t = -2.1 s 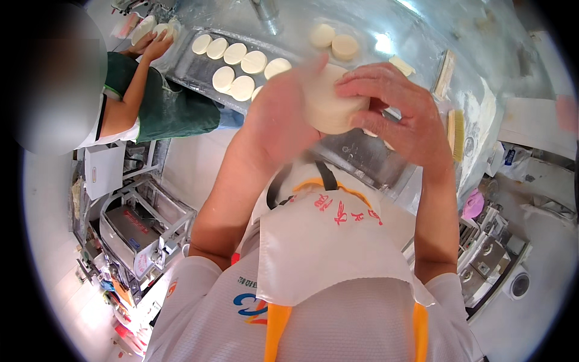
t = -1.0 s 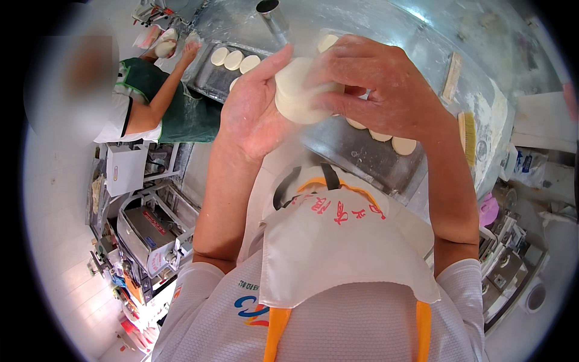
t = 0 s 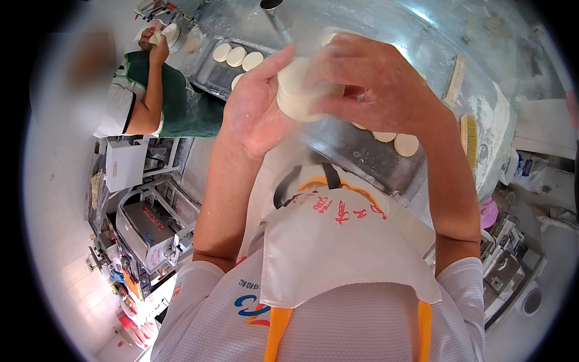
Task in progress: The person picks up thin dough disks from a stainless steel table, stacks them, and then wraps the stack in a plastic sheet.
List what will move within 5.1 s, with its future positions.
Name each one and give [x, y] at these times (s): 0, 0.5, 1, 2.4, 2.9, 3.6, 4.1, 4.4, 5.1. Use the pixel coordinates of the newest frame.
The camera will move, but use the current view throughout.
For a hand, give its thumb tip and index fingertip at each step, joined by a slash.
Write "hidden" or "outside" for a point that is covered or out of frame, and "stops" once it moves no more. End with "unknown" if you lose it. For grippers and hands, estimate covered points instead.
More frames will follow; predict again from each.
stack of dough disks: [306, 90] [320, 124] [316, 108] [340, 69] [343, 49] [335, 42] [333, 42] [333, 39] [356, 55]
left hand: [284, 50]/[325, 52] [309, 130]/[316, 79] [317, 116]/[311, 101] [323, 58]/[337, 68] [340, 49]/[344, 53] [336, 44]/[329, 54] [334, 47]/[327, 53] [323, 62]/[317, 52] [356, 59]/[357, 71]
right hand: [324, 102]/[320, 85] [336, 95]/[317, 104] [327, 100]/[322, 100] [345, 68]/[349, 64] [347, 45]/[343, 42] [341, 40]/[339, 36] [341, 42]/[340, 36] [342, 48]/[337, 41] [362, 52]/[361, 48]

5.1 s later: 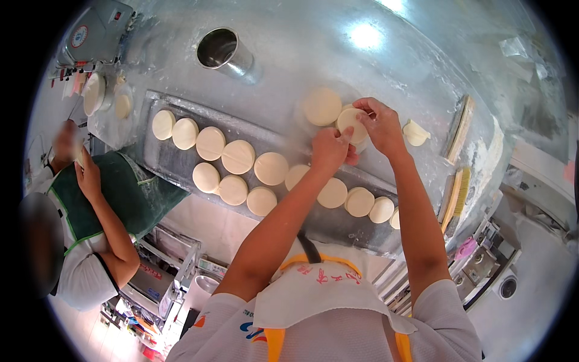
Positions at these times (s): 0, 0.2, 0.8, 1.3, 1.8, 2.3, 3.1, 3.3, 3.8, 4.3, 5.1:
clear plastic bag: [333, 116] [333, 116] [336, 118] [341, 120] [353, 127] [350, 120] [353, 115] [349, 114] [346, 116] [337, 118] [335, 115]
left hand: [351, 127]/[352, 142] [351, 129]/[347, 146] [303, 99]/[294, 101] [303, 94]/[307, 99] [322, 99]/[320, 96] [320, 103]/[327, 95] [355, 100]/[360, 95] [345, 97]/[349, 94] [342, 94]/[346, 94] [311, 82]/[309, 82] [273, 132]/[271, 129]
right hand: [360, 115]/[358, 105] [362, 115]/[359, 105] [368, 139]/[378, 135] [398, 138]/[396, 134] [401, 140]/[399, 130] [405, 119]/[396, 112] [359, 105]/[352, 102] [358, 97]/[353, 97] [345, 115]/[344, 113] [361, 145]/[360, 143] [343, 119]/[340, 109]

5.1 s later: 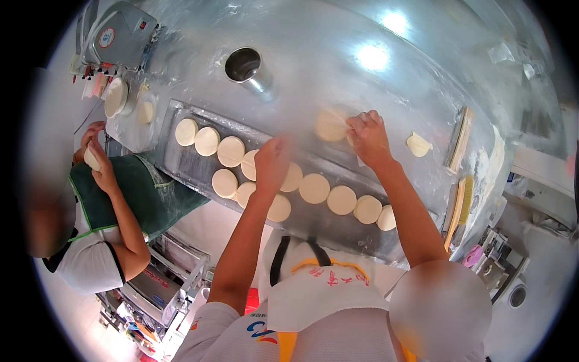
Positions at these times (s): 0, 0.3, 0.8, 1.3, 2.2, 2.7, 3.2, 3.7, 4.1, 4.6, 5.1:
stack of dough disks: [355, 129] [351, 128] [317, 47] [314, 36] stops
stack of dough disks: [332, 125] [327, 118] [297, 43] [285, 32] stops
stack of dough disks: [354, 138] [349, 129] [316, 49] [313, 39] stops
clear plastic bag: [345, 129] [341, 121] [307, 45] [300, 35] stops
clear plastic bag: hidden hidden hidden hidden hidden [396, 227] [379, 259] [372, 264] [371, 262] stops
left hand: [289, 143]/[287, 141] [283, 165]/[285, 161] [288, 202]/[289, 199] [290, 214]/[293, 209] [345, 222]/[344, 210] [390, 218]/[391, 215] [374, 263]/[377, 253] [371, 264]/[371, 256] [369, 264]/[370, 258] [366, 260]/[362, 253] [371, 264]/[369, 255]
right hand: [351, 132]/[349, 123] [354, 118]/[351, 112] [317, 32]/[318, 32] [335, 62]/[332, 61] [436, 145]/[442, 155] [368, 258]/[372, 245] [401, 255]/[394, 248] [392, 261]/[389, 254] [388, 264]/[386, 254] [384, 262]/[383, 254] [383, 260]/[381, 253]

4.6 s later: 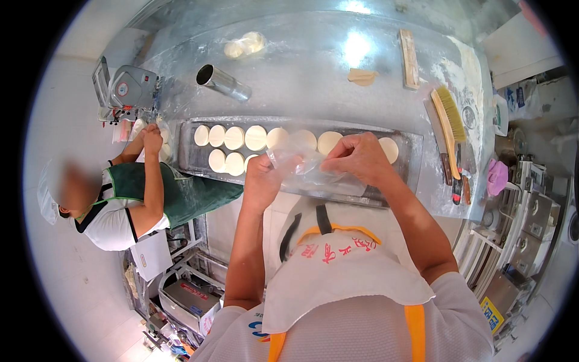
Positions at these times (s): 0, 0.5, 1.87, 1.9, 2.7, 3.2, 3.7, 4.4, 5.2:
clear plastic bag: [312, 167] [309, 164] [315, 156] [313, 157] [321, 170] [322, 180] [322, 174] [312, 183] [324, 171]
left hand: [299, 159]/[299, 158] [309, 165]/[307, 159] [314, 180]/[315, 179] [317, 177]/[317, 174] [295, 167]/[298, 167] [296, 160]/[300, 171] [293, 155]/[303, 177] [314, 180]/[312, 174] [285, 162]/[282, 159]
right hand: [330, 166]/[330, 161] [329, 164]/[327, 161] [331, 164]/[331, 158] [329, 165]/[329, 158] [349, 147]/[337, 151] [348, 155]/[345, 156] [334, 174]/[346, 166] [326, 175]/[326, 171] [367, 168]/[363, 168]

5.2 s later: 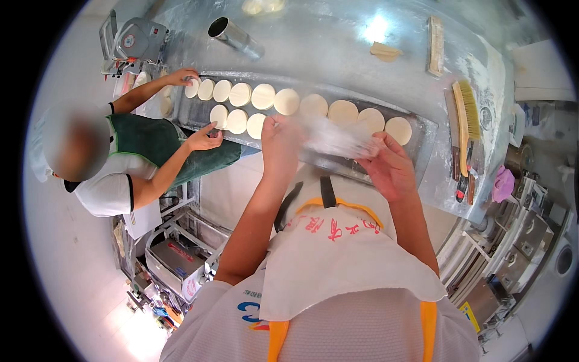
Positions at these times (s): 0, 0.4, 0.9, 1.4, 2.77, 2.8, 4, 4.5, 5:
clear plastic bag: [333, 139] [339, 156] [347, 151] [347, 126] [337, 60] stops
stack of dough disks: [397, 131] [397, 131] [397, 131] [397, 131] [397, 131] [397, 131] [397, 131] [393, 145] [375, 196]
left hand: [292, 124]/[289, 120] [306, 114]/[304, 114] [295, 138]/[296, 131] [314, 100]/[310, 103] [308, 61]/[305, 53] [309, 60]/[307, 52] [325, 81]/[326, 76] [366, 199]/[364, 196] [374, 199]/[372, 193]
right hand: [382, 143]/[377, 142] [369, 158]/[370, 126] [388, 151]/[386, 144] [382, 136]/[384, 136] [370, 59]/[380, 57] [370, 57]/[379, 51] [406, 119]/[404, 111] [394, 139]/[387, 130] [381, 188]/[378, 179]

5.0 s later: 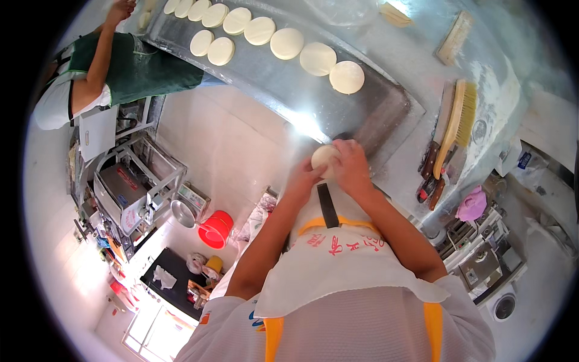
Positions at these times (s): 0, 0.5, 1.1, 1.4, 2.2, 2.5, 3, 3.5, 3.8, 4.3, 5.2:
stack of dough disks: [327, 161] [353, 126] [388, 159] [377, 159] [427, 131] [408, 137] [425, 179] [451, 163] [414, 192] [368, 228] [330, 191]
left hand: [325, 165]/[326, 158] [340, 124]/[341, 119] [381, 149]/[377, 135] [368, 142]/[361, 139] [345, 160]/[341, 157] [391, 130]/[404, 128] [377, 132]/[440, 140] [367, 149]/[384, 126] [401, 181]/[424, 150] [358, 206]/[362, 154] [325, 184]/[327, 147]
right hand: [337, 155]/[337, 144] [401, 144]/[395, 145] [403, 119]/[393, 100] [379, 157]/[370, 131] [436, 121]/[440, 113] [421, 132]/[418, 118] [450, 153]/[432, 134] [465, 146]/[459, 119] [408, 184]/[408, 175] [401, 211]/[424, 202] [465, 108]/[469, 89]

